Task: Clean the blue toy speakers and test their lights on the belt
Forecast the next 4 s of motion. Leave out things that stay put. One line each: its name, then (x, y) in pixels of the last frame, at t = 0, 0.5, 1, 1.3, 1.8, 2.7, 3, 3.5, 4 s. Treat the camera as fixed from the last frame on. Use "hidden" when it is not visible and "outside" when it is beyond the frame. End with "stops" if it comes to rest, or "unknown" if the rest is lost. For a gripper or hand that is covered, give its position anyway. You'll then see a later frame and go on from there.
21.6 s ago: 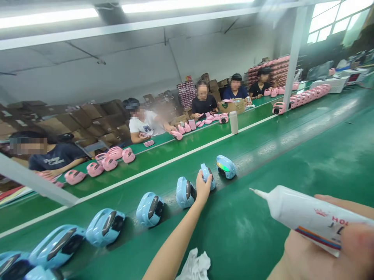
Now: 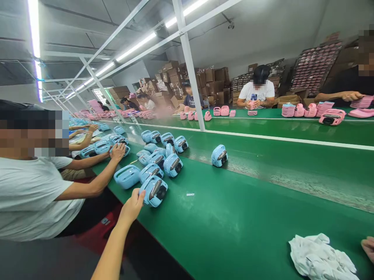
blue toy speaker: (154, 191) (171, 189) hidden hidden hidden hidden hidden hidden hidden

